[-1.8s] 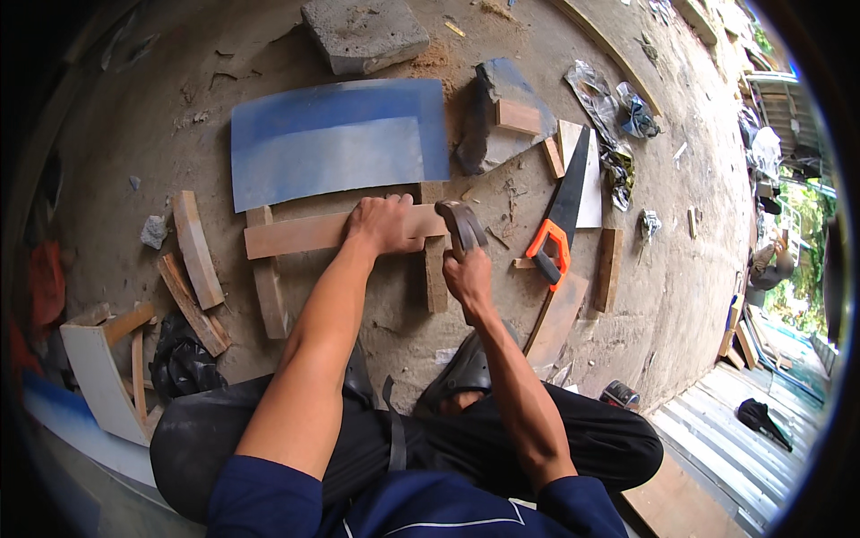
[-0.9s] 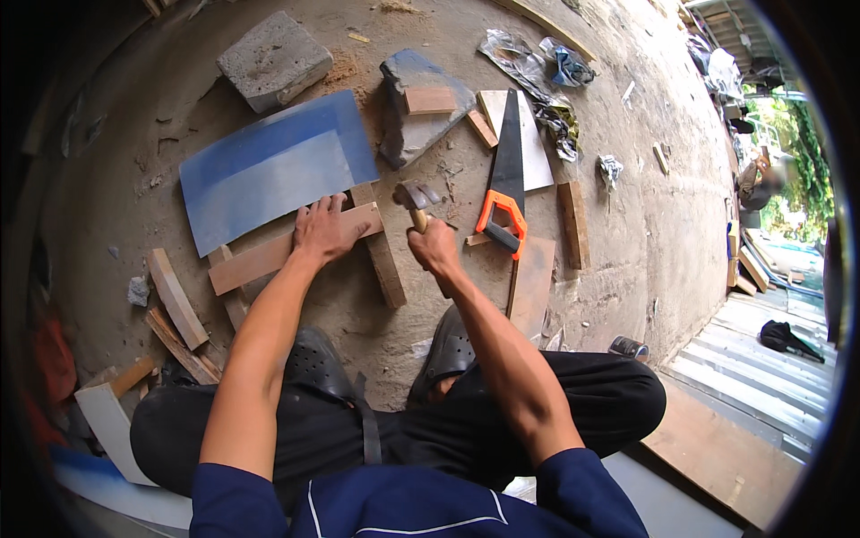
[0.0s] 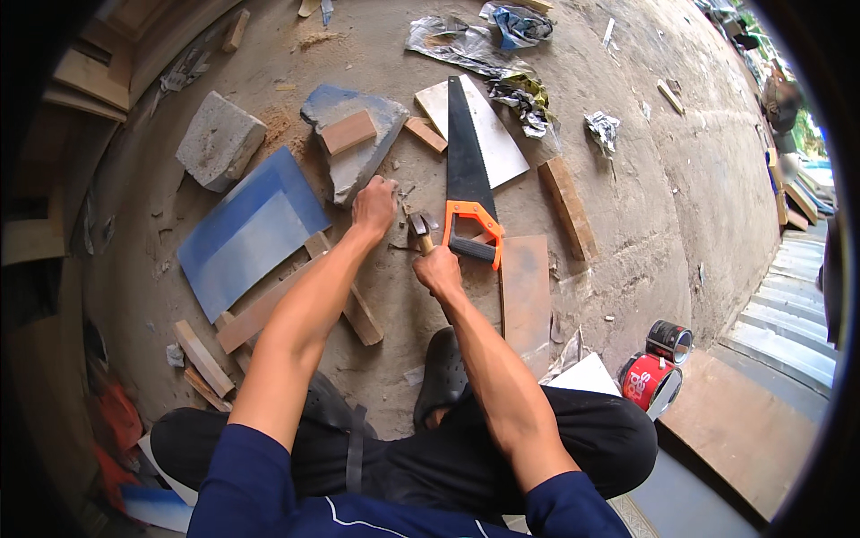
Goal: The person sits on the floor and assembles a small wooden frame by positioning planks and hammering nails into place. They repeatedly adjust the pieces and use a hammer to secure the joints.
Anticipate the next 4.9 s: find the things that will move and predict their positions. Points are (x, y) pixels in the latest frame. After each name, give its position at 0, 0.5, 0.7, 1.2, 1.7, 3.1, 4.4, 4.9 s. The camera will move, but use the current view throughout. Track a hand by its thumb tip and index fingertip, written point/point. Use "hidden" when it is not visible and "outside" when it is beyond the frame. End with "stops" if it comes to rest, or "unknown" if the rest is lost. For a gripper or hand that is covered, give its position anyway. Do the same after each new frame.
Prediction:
claw hammer: (425, 239) (422, 240) (424, 242) (426, 237) (435, 235) (436, 234) (365, 276) (376, 276)
small metal nail: hidden hidden hidden (301, 251) (322, 271) (328, 270) stops
left hand: (396, 194)/(396, 187) (397, 190)/(394, 189) (397, 192)/(395, 188) (310, 241)/(308, 242) (332, 265)/(332, 262) (339, 272)/(336, 266) (347, 271)/(343, 266) (335, 279)/(321, 258)
right hand: (426, 258)/(431, 264) (422, 263)/(429, 265) (422, 261)/(429, 264) (422, 254)/(427, 265) (428, 252)/(433, 264) (428, 253)/(433, 262) (350, 291)/(364, 289) (366, 295)/(381, 299)

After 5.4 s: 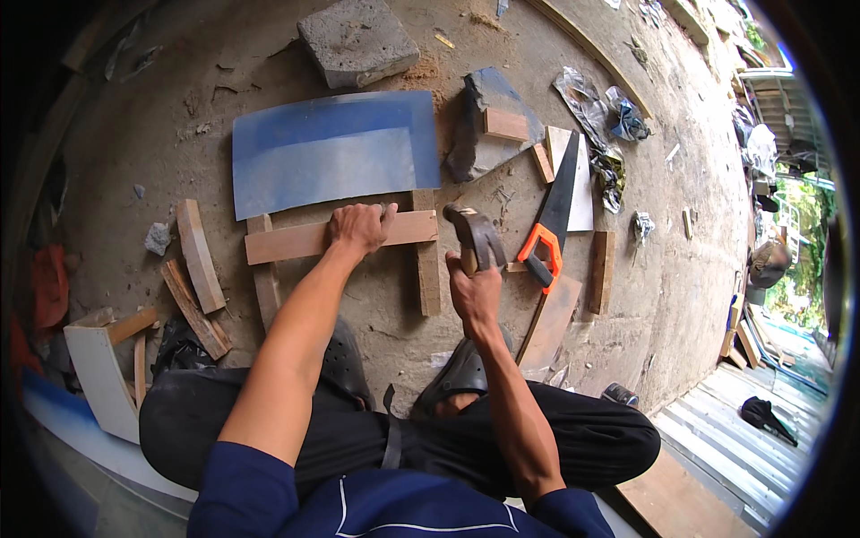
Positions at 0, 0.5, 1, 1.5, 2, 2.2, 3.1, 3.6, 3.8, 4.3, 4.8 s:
claw hammer: (472, 246) (466, 257) (476, 263) (459, 254) (466, 257) (457, 257) (473, 253) (457, 257) (471, 247) (459, 259) (463, 252)
right hand: (455, 255)/(459, 260) (450, 267)/(454, 272) (451, 262)/(455, 267) (445, 271)/(451, 282) (452, 274)/(456, 281) (444, 276)/(450, 282) (455, 260)/(458, 259) (449, 277)/(454, 279) (456, 261)/(459, 258) (452, 279)/(454, 281) (453, 273)/(456, 275)

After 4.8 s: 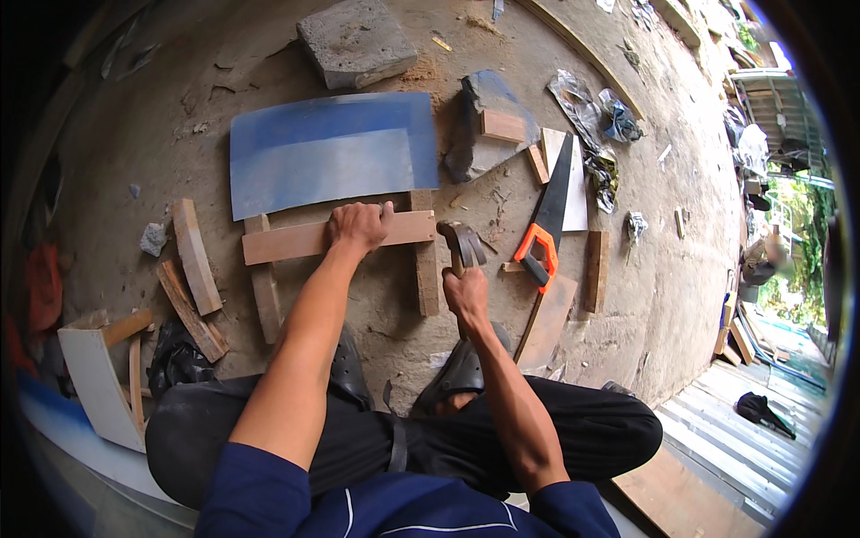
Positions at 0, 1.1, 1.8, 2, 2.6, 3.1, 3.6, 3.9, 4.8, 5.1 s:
claw hammer: (461, 252) (508, 254) (507, 255) (505, 253) (510, 252) stops
small metal nail: hidden hidden hidden hidden (422, 182) (408, 213) (411, 212) (414, 216) stops
left hand: (391, 204)/(374, 222) (483, 215)/(482, 208) (493, 197)/(493, 196) (499, 194)/(502, 190) (433, 185)/(431, 180) (410, 215)/(407, 213) (413, 214)/(410, 212) (415, 219)/(413, 216) stops
right hand: (452, 273)/(454, 275) (503, 273)/(499, 280) (502, 275)/(497, 282) (500, 272)/(495, 280) (502, 267)/(496, 274) (501, 264)/(497, 272) (502, 266)/(497, 275) (502, 270)/(500, 276) (501, 270)/(497, 277) (495, 260)/(499, 271)

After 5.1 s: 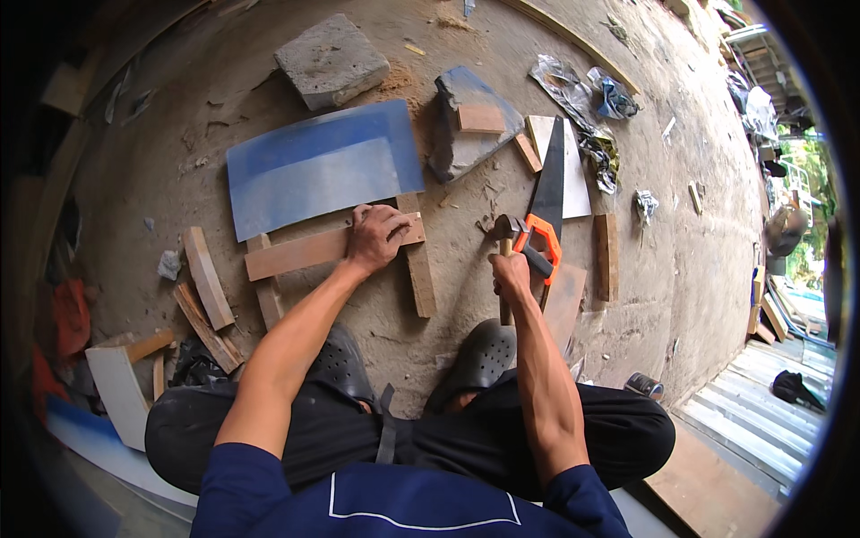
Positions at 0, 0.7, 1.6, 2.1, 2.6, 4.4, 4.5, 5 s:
claw hammer: (505, 241) (453, 233) (433, 250) (435, 249) (438, 244) (455, 250) (444, 257) (450, 250)
left hand: (406, 229)/(406, 223) (409, 229)/(409, 226) (407, 231)/(410, 226) (408, 232)/(412, 226) (376, 216)/(366, 223) (376, 211)/(364, 235) stops
right hand: (493, 256)/(498, 267) (431, 244)/(444, 266) (420, 261)/(426, 263) (424, 264)/(432, 271) (423, 257)/(432, 265) (438, 264)/(444, 268) (431, 270)/(438, 268) (442, 269)/(452, 276)

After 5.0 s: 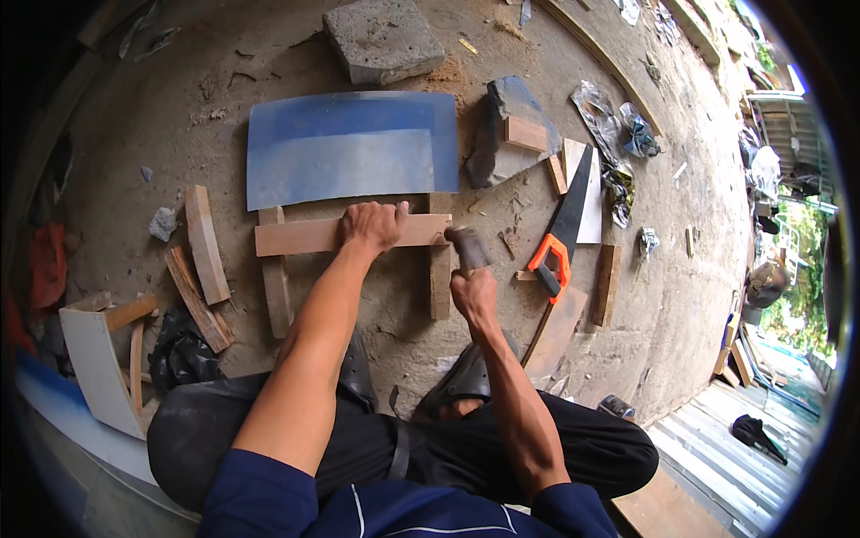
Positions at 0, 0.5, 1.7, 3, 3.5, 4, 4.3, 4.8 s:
right hand: (459, 273)/(466, 281) (461, 269)/(466, 269) (464, 275)/(468, 275) (455, 276)/(459, 269) (458, 267)/(462, 268) (465, 262)/(468, 266) (460, 260)/(462, 258) (464, 266)/(471, 268)

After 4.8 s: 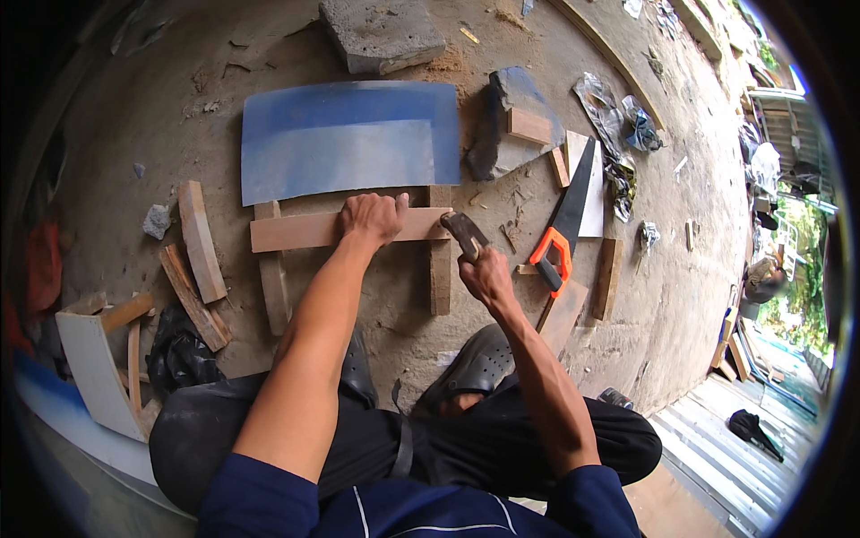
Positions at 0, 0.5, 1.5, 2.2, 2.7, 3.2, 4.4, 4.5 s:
claw hammer: (466, 238) (473, 236) (512, 216) (471, 232) (447, 227) (425, 232) (480, 225) (478, 225)
long flat wooden plank: (348, 227) (348, 228) (386, 196) (346, 225) (347, 222) (338, 227) (404, 224) (402, 225)
thick wooden batten: (439, 254) (439, 254) (473, 234) (431, 260) (427, 257) (418, 263) (486, 264) (484, 264)
pale wooden batten: (271, 269) (271, 269) (271, 269) (271, 269) (268, 272) (269, 280) (324, 267) (324, 268)
left hand: (405, 195)/(383, 219) (407, 197)/(385, 216) (455, 155)/(429, 163) (428, 219)/(412, 213) (250, 218)/(223, 204) (264, 255)/(229, 223) (332, 251)/(302, 224) (333, 251)/(302, 225)
right hand: (468, 262)/(474, 264) (473, 262)/(475, 264) (503, 207)/(492, 235) (449, 231)/(454, 249) (433, 243)/(445, 234) (423, 250)/(435, 235) (481, 246)/(489, 233) (482, 246)/(487, 237)

